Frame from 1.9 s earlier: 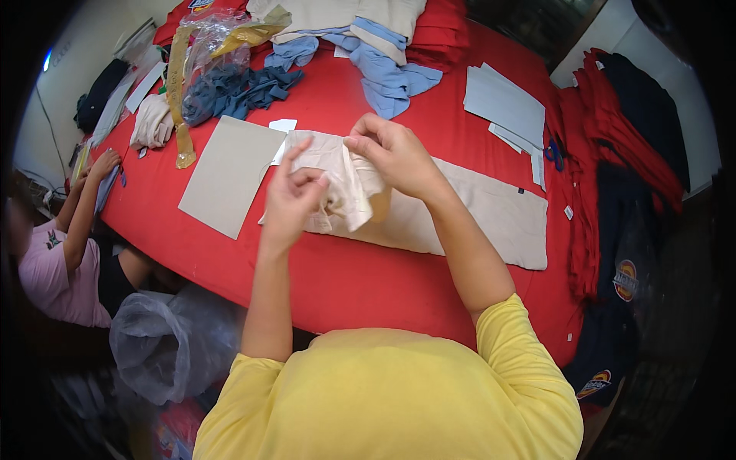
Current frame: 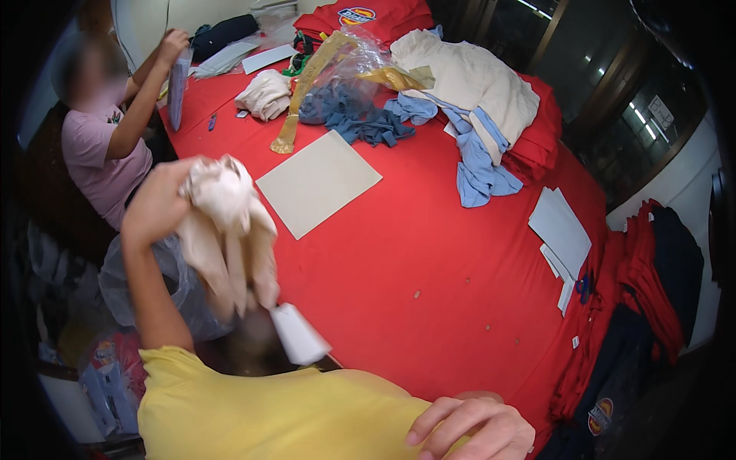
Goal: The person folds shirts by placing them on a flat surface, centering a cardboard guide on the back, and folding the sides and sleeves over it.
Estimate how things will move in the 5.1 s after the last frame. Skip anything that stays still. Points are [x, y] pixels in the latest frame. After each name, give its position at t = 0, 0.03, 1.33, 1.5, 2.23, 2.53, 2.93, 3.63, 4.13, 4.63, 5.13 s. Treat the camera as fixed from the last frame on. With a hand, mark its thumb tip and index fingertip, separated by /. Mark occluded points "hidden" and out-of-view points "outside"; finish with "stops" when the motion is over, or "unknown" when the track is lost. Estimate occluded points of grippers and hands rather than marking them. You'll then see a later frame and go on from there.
cream shirt with hang tag: [471, 78] [471, 78] [471, 78] [471, 78] [470, 75] [511, 74] [463, 271] [416, 276] [388, 349] [259, 329] outside
left hand: [192, 189]/[210, 170] [180, 170]/[199, 152] [339, 73]/[338, 63] [452, 123]/[458, 116] [514, 74]/[510, 75] [580, 60]/[582, 64] [433, 368]/[432, 368] [465, 228]/[458, 212] [375, 342]/[364, 336] [145, 236]/[158, 228] [168, 285]/[182, 282]
right hand: outside outside [511, 169]/[487, 159] [595, 196]/[572, 148] [628, 401]/[650, 313] [579, 330]/[542, 275] [507, 317]/[498, 303] [440, 292]/[449, 281] [483, 362]/[492, 355] [302, 352]/[303, 345] outside

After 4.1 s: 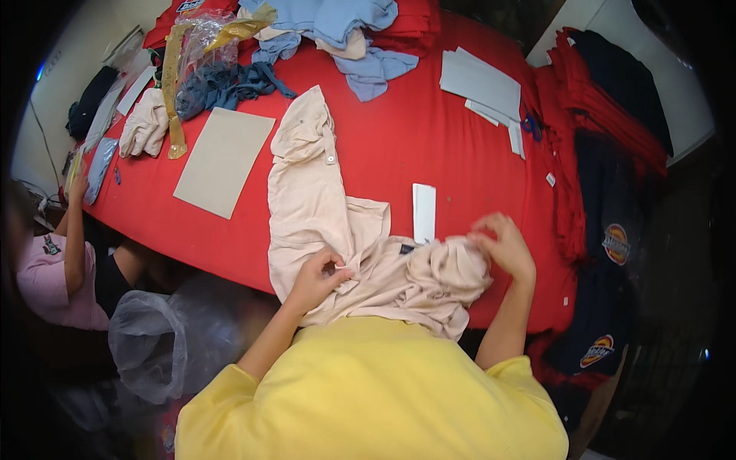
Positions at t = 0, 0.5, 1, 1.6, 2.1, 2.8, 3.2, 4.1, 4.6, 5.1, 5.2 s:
cream shirt with hang tag: [362, 267] [242, 310] [343, 404] [409, 199] [395, 210] [387, 209] [387, 209] [399, 201] [397, 205] [395, 200] [390, 203]
left hand: [350, 267]/[338, 266] [120, 298]/[126, 283] [146, 321]/[157, 311] [300, 111]/[290, 84] [260, 233]/[263, 232] [265, 203]/[265, 186] [283, 179]/[275, 161] [262, 133]/[257, 127] [320, 120]/[318, 104] [255, 191]/[247, 182] [237, 228]/[228, 225]
right hand: [467, 238]/[473, 228] [280, 310]/[278, 303] [606, 381]/[607, 372] [508, 205]/[523, 185] [498, 253]/[512, 238] [404, 181]/[404, 172] [430, 190]/[430, 194] [505, 236]/[524, 220] [497, 158]/[511, 147] [517, 246]/[533, 231] [511, 283]/[529, 269]

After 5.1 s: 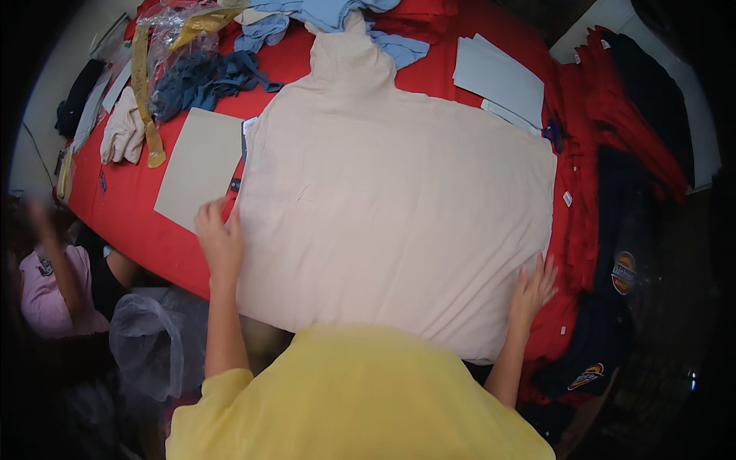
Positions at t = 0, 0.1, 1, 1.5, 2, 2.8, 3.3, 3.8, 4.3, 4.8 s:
beige cardboard folding guide: [200, 168] [200, 168] [200, 168] [200, 168] [202, 171] [341, 191] [295, 204] [300, 204] [299, 209] hidden
cream shirt with hang tag: [391, 219] [386, 220] [377, 214] [365, 199] [373, 239] [373, 239] [373, 239] [364, 230] [348, 236] [363, 242]
left hand: [235, 211]/[226, 200] [220, 249]/[211, 245] [297, 210]/[283, 182] [272, 195]/[267, 180] [174, 171]/[156, 165] [246, 250]/[235, 231] [248, 242]/[233, 222] [303, 213]/[276, 181] [295, 221]/[272, 186] [272, 210]/[253, 176]
right hand: [522, 269]/[541, 253] [512, 307]/[532, 293] [378, 128]/[378, 125] [371, 77]/[367, 83] [269, 323]/[263, 302] [386, 156]/[382, 142] [317, 158]/[317, 141] [323, 144]/[324, 125] [329, 153]/[320, 142] [273, 236]/[271, 211]

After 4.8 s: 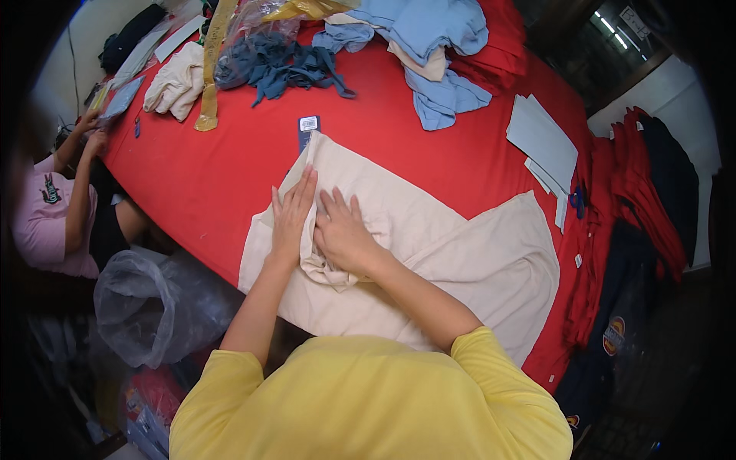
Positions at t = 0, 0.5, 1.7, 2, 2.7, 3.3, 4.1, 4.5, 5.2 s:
cream shirt with hang tag: [408, 262] [404, 261] [404, 289] [397, 289] [397, 282] [403, 276] [397, 300] [402, 293] [402, 275]
left hand: [318, 209]/[312, 172] [317, 216]/[328, 192] [311, 233]/[321, 200] [312, 231]/[321, 200] [313, 225]/[323, 197] [315, 226]/[322, 194] [315, 223]/[323, 192] [311, 223]/[323, 194] [307, 228]/[318, 198]
right hand: [315, 236]/[317, 210] [376, 218]/[380, 215] [390, 323]/[386, 310] [403, 289]/[406, 278] [364, 390]/[368, 386] [413, 380]/[411, 378] [361, 369]/[366, 363] [375, 348]/[384, 344] [527, 216]/[525, 203]

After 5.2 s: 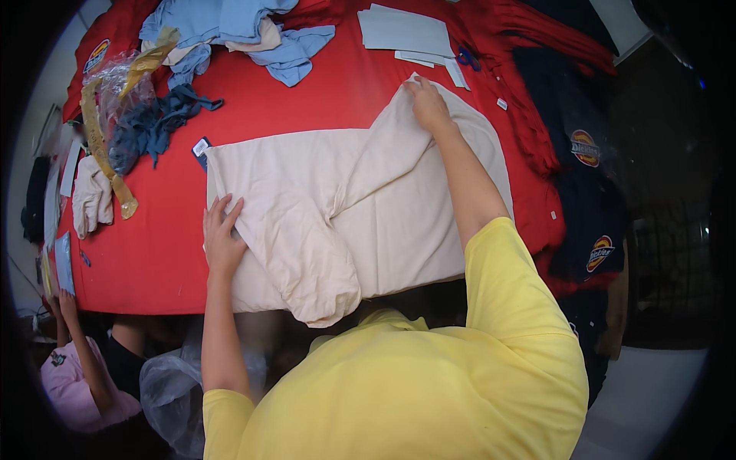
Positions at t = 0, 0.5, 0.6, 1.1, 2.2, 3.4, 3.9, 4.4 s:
right hand: [419, 94]/[410, 86] [459, 164]/[462, 161] [468, 148]/[468, 145] [445, 94]/[441, 86] [494, 173]/[495, 157] [369, 268]/[366, 244] [393, 199]/[389, 190] [368, 315]/[374, 304]

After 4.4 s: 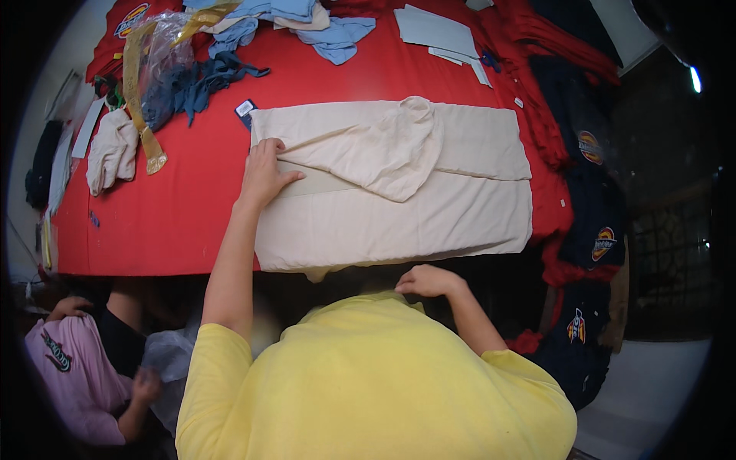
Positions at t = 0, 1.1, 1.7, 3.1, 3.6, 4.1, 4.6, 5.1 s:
cream shirt with hang tag: [391, 184] [391, 184] [391, 184] [406, 153] [406, 152] [390, 150] [378, 151] [395, 144]
left hand: [296, 176]/[283, 146] [290, 176]/[287, 152] [282, 138]/[286, 154] [263, 139]/[256, 138] [262, 145]/[256, 141] [266, 142]/[259, 133] [272, 154]/[265, 129] [265, 160]/[275, 145]
right hand: [396, 286]/[400, 278] [475, 277]/[472, 278] [355, 283]/[364, 279] [515, 122]/[519, 124] [497, 135]/[500, 128] [452, 99]/[452, 89] [350, 37]/[344, 28] [456, 162]/[442, 151]

